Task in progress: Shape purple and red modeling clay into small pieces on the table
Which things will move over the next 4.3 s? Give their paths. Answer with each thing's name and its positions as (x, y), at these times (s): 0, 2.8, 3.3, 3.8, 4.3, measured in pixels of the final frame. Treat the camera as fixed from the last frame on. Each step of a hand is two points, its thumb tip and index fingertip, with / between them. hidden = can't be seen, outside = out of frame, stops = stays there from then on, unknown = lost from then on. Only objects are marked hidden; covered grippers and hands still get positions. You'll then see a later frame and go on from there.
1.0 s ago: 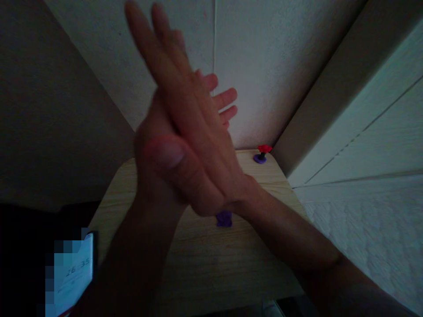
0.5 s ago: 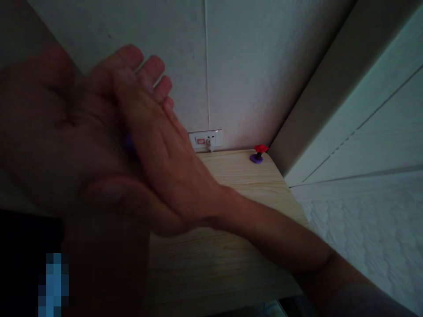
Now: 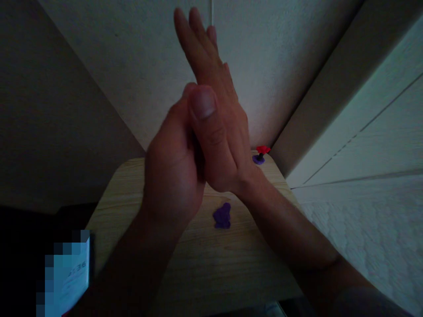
left hand: (193, 86)/(251, 33) (172, 87)/(220, 26) (100, 56)/(163, 51) (177, 84)/(237, 12) (80, 52)/(152, 40)
right hand: (217, 92)/(177, 22) (181, 102)/(170, 38) (89, 205)/(108, 80) (158, 92)/(170, 10) (100, 190)/(116, 77)

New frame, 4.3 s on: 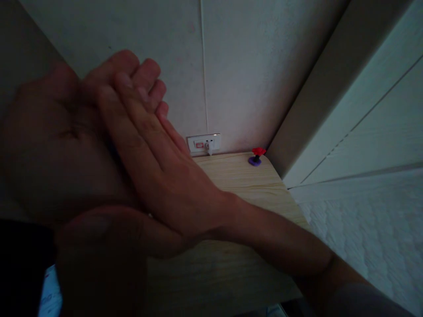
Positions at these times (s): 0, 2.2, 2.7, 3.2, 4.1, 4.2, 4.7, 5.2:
right hand: (90, 208)/(103, 98) (85, 230)/(95, 89) (175, 103)/(172, 19) (219, 76)/(195, 46) (205, 87)/(180, 88) (203, 92)/(181, 92) (234, 176)/(216, 177) (193, 229)/(176, 189)

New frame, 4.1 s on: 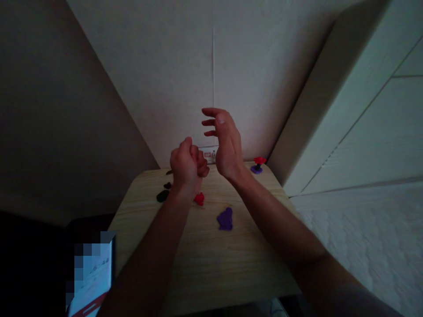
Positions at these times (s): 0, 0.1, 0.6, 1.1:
left hand: (191, 139)/(192, 160) (193, 144)/(194, 164) (207, 187)/(217, 195) (201, 187)/(222, 187)
right hand: (218, 115)/(201, 113) (217, 118)/(201, 116) (237, 175)/(223, 178) (207, 209)/(194, 183)

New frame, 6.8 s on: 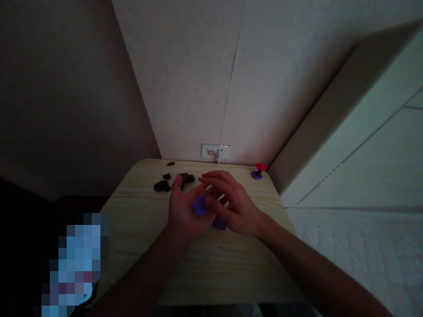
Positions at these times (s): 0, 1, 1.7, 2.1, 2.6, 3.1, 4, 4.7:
round piece of purple clay: (200, 206) (212, 220) hidden hidden hidden hidden (206, 209) hidden
left hand: (185, 175)/(213, 173) (198, 178)/(222, 174) (193, 184)/(223, 180) (192, 183)/(221, 181) (189, 182)/(217, 177) (185, 182)/(212, 176) (189, 178)/(210, 174) (180, 182)/(210, 181)
right hand: (206, 200)/(197, 182) (202, 186)/(196, 182) (189, 190)/(199, 209) (191, 188)/(201, 207) (194, 179)/(197, 203) (191, 187)/(194, 204) (203, 170)/(196, 184) (183, 186)/(194, 207)

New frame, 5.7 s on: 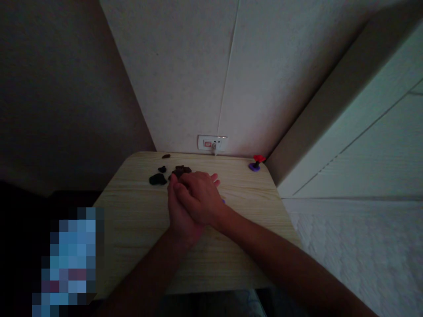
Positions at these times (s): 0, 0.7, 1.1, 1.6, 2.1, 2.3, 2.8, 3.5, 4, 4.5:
round piece of purple clay: hidden hidden hidden (194, 200) (201, 214) (201, 211) (201, 214) (189, 192) (194, 194) (202, 209)
left hand: (176, 175)/(199, 174) (179, 169)/(200, 164) (184, 167)/(203, 166) (173, 168)/(199, 164) (179, 171)/(205, 168) (181, 168)/(206, 169) (177, 173)/(210, 166) (167, 163)/(201, 160) (177, 166)/(204, 162) (186, 171)/(213, 165)
right hand: (173, 185)/(182, 196) (183, 177)/(181, 180) (186, 172)/(184, 172) (193, 160)/(189, 156) (185, 177)/(191, 194) (188, 175)/(193, 192) (190, 179)/(193, 194) (190, 197)/(190, 179) (202, 205)/(194, 196) (192, 174)/(190, 176)

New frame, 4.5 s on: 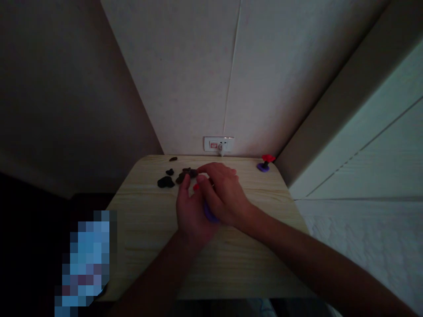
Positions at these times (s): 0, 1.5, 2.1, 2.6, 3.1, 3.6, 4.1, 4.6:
round piece of purple clay: (209, 212) (208, 220) (206, 221) (204, 222) (201, 214) (200, 195) (223, 179) (220, 184)
left hand: (192, 173)/(219, 167) (191, 174)/(218, 175) (183, 172)/(214, 172) (187, 177)/(213, 178) (187, 175)/(213, 174) (186, 162)/(216, 164) (227, 185)/(223, 180) (218, 183)/(220, 189)
right hand: (198, 177)/(196, 179) (186, 185)/(194, 202) (183, 190)/(184, 191) (189, 190)/(196, 204) (188, 182)/(191, 195) (200, 201)/(200, 182) (222, 182)/(226, 180) (223, 185)/(226, 187)

